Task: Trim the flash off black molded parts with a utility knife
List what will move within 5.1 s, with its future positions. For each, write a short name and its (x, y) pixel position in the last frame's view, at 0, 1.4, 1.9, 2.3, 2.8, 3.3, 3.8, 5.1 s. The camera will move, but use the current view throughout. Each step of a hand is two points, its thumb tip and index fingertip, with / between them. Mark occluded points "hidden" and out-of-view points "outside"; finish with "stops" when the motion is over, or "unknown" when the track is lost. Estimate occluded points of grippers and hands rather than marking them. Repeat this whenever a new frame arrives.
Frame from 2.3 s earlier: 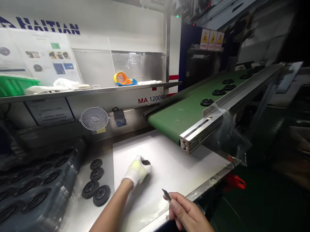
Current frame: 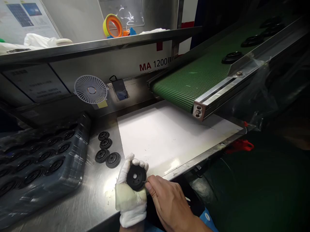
black round molded part: (136, 177) hidden hidden hidden outside (117, 180) (118, 130) (1, 24)
slim utility knife: (147, 182) hidden hidden hidden outside (130, 187) (129, 134) (31, 39)

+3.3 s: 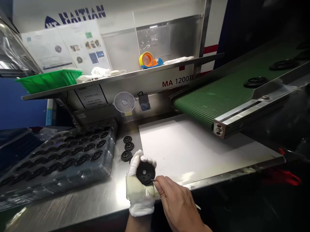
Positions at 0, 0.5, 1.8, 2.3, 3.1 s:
black round molded part: (145, 173) (145, 136) (106, 78) (91, 82) (119, 87)
slim utility knife: (155, 181) (152, 141) (115, 83) (96, 88) (132, 94)
left hand: (140, 157)/(139, 152) (140, 129)/(141, 126) (101, 71)/(108, 73) (90, 75)/(95, 75) (112, 81)/(117, 80)
right hand: (158, 182)/(159, 190) (154, 141)/(154, 147) (118, 78)/(119, 89) (95, 83)/(97, 97) (134, 89)/(135, 103)

